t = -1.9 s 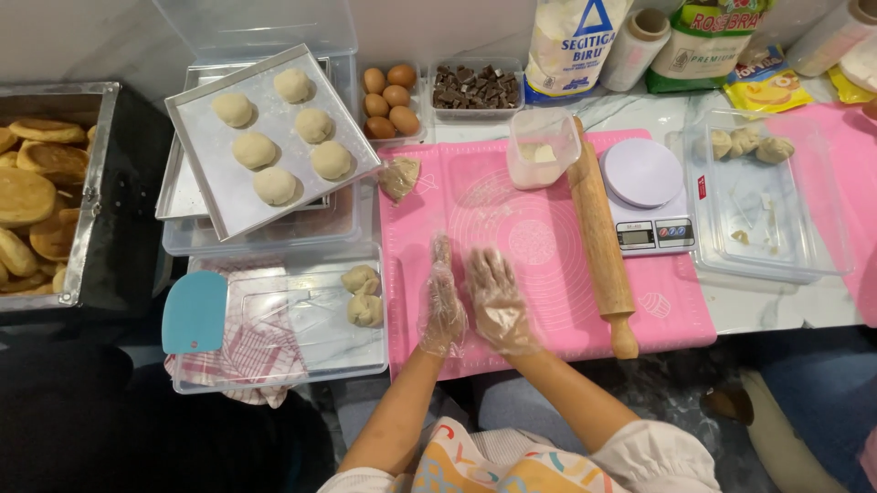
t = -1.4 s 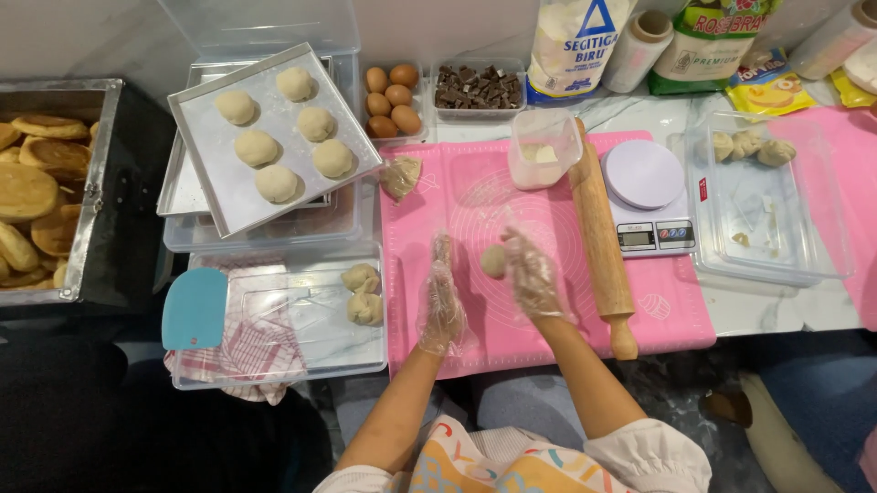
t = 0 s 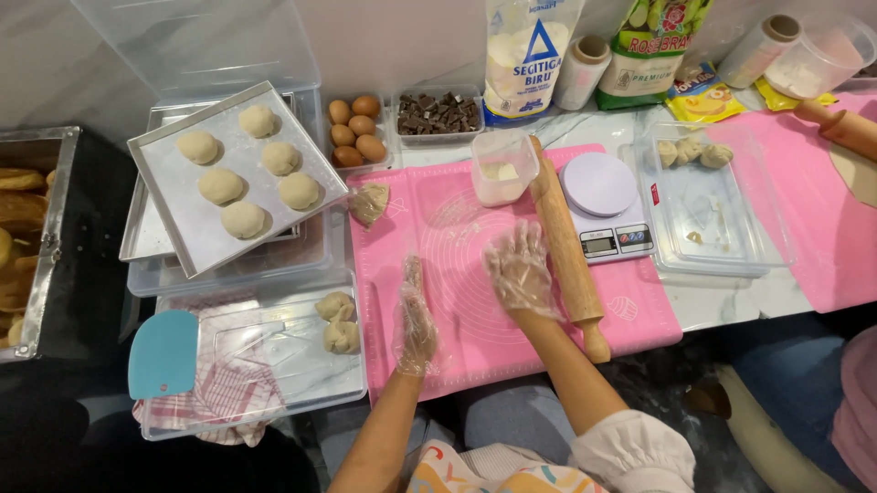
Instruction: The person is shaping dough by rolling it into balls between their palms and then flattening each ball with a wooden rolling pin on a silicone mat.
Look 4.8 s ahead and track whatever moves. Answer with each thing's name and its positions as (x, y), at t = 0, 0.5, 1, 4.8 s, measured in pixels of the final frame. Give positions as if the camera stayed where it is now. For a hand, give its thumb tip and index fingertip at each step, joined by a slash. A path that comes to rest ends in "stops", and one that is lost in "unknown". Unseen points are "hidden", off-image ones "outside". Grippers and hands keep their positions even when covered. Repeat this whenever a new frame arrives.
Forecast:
left hand: (417, 295)/(409, 261) (419, 288)/(398, 260) (416, 278)/(398, 256) (428, 295)/(399, 284)
right hand: (500, 255)/(501, 233) (476, 286)/(480, 257) (446, 304)/(435, 276) (472, 317)/(457, 298)

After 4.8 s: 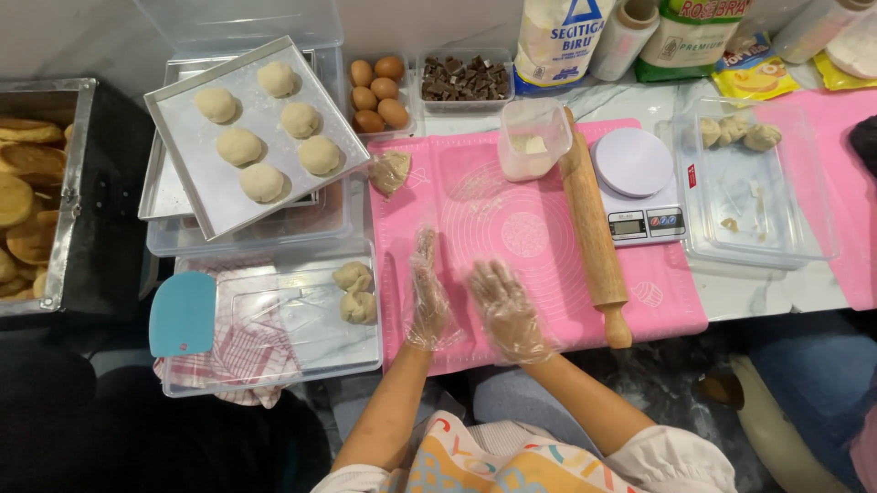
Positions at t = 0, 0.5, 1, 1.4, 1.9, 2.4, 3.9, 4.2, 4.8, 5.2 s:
wooden rolling pin: (591, 223) (591, 223) (589, 216) (594, 227) (550, 228) (510, 245) (505, 254) (502, 264) (498, 264) (491, 279)
left hand: (442, 266)/(414, 253) (414, 263)/(430, 230) (432, 267)/(429, 233) (478, 261)/(464, 242) (443, 258)/(444, 236) (472, 238)/(459, 211) (469, 247)/(460, 220) (466, 247)/(453, 224) (465, 241)/(450, 216) (455, 253)/(440, 226)
right hand: (485, 291)/(471, 271) (465, 257)/(472, 233) (563, 218)/(600, 195) (564, 236)/(606, 227) (561, 248)/(573, 219) (508, 260)/(520, 227) (502, 278)/(517, 260) (498, 288)/(513, 268) (522, 280)/(536, 259) (512, 318)/(526, 295)

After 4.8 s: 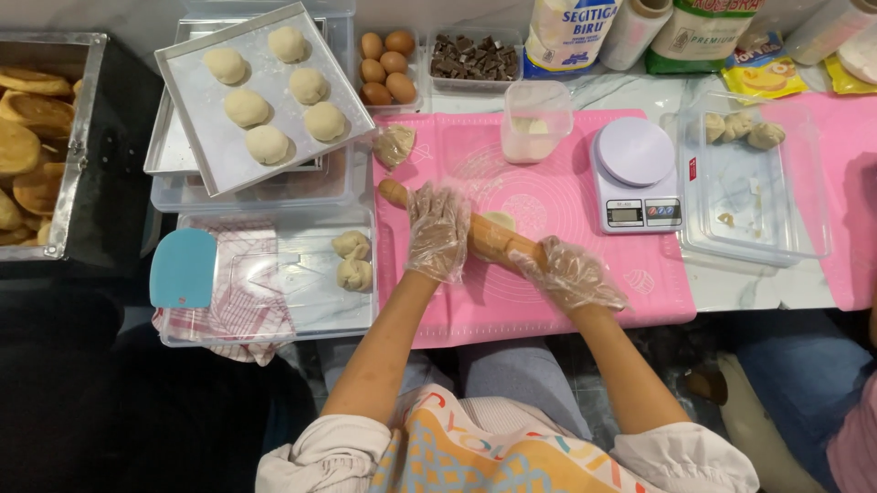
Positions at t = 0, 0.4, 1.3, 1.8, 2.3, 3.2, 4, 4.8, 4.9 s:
wooden rolling pin: (500, 244) (492, 257) (505, 221) (512, 209) (504, 220) (489, 257) (512, 218) (523, 198) (522, 201)
left hand: (469, 222)/(456, 197) (458, 233)/(445, 205) (468, 180)/(464, 156) (449, 150)/(451, 131) (465, 171)/(471, 158) (454, 241)/(442, 209) (491, 189)/(473, 160) (506, 232)/(515, 217) (503, 244)/(506, 231)
right hand: (523, 264)/(538, 245) (509, 301)/(525, 280) (528, 213)/(541, 196) (537, 190)/(546, 179) (524, 223)/(531, 193) (505, 289)/(522, 259) (558, 247)/(551, 230) (518, 236)/(502, 224) (513, 247)/(498, 233)

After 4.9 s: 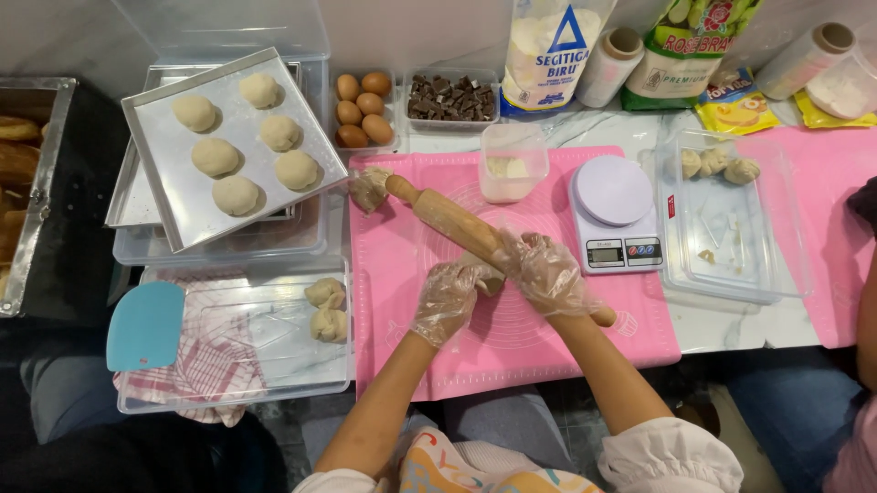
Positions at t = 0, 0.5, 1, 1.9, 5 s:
wooden rolling pin: (497, 249) (502, 239) (501, 234) (544, 233) (511, 264)
piece of pale dough: (485, 274) (479, 274) (479, 274) (510, 259) (502, 282)
left hand: (482, 288)/(485, 275) (463, 301)/(465, 297) (463, 299)/(459, 301) (495, 269)/(480, 259) (463, 210)/(465, 208)
right hand: (490, 297)/(475, 282) (503, 265)/(509, 230) (515, 269)/(502, 261) (529, 274)/(552, 237) (542, 251)/(557, 221)

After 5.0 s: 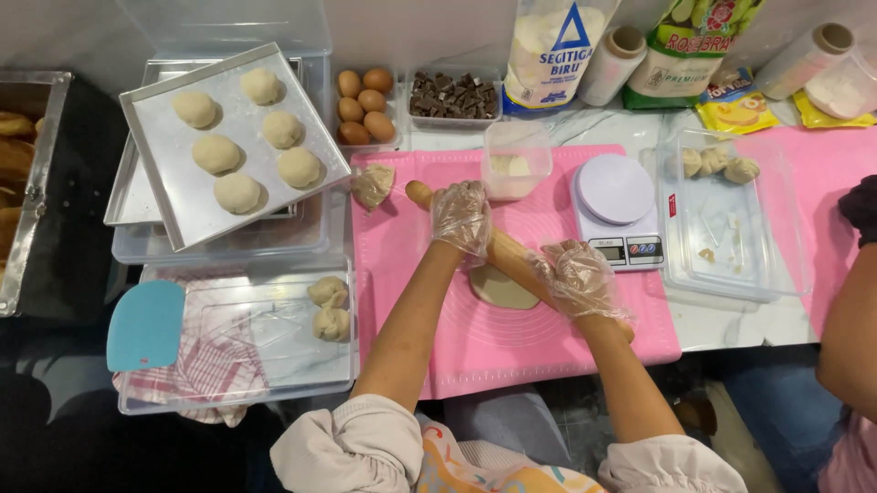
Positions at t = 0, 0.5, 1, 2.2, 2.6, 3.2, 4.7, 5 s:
wooden rolling pin: (515, 260) (517, 261) (502, 283) (525, 254) (520, 262) (500, 294) (527, 260) (517, 276)
left hand: (466, 206)/(469, 203) (458, 211)/(462, 215) (451, 249)/(449, 225) (482, 205)/(470, 208) (477, 213)/(470, 206) (436, 269)/(428, 245) (485, 207)/(481, 187) (461, 253)/(461, 228)
right hand: (548, 247)/(562, 217) (548, 249)/(566, 220) (525, 292)/(544, 264) (547, 258)/(553, 233) (575, 289)/(551, 252) (514, 321)/(545, 290) (552, 251)/(567, 228) (541, 288)/(564, 257)

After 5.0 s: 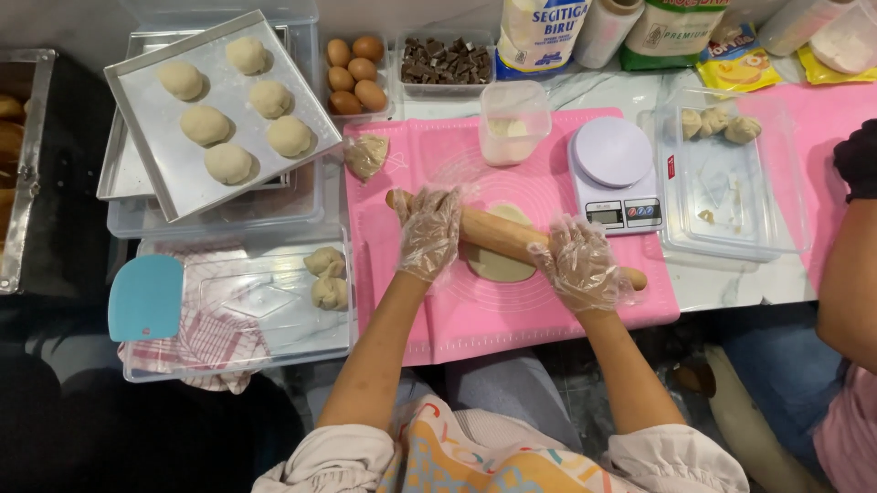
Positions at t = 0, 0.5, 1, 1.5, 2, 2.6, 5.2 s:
wooden rolling pin: (513, 240) (506, 271) (510, 261) (519, 235) (603, 202) (568, 212) (564, 215)
left hand: (457, 219)/(456, 194) (441, 268)/(443, 239) (463, 251)/(448, 215) (465, 182)/(445, 148) (489, 229)/(471, 203) (478, 222)/(478, 214) unknown
right hand: (537, 251)/(559, 219) (517, 298)/(554, 264) (519, 280)/(556, 247) (530, 247)/(554, 209) (575, 229)/(604, 219) (544, 233)/(576, 233) (484, 66)/(482, 66)

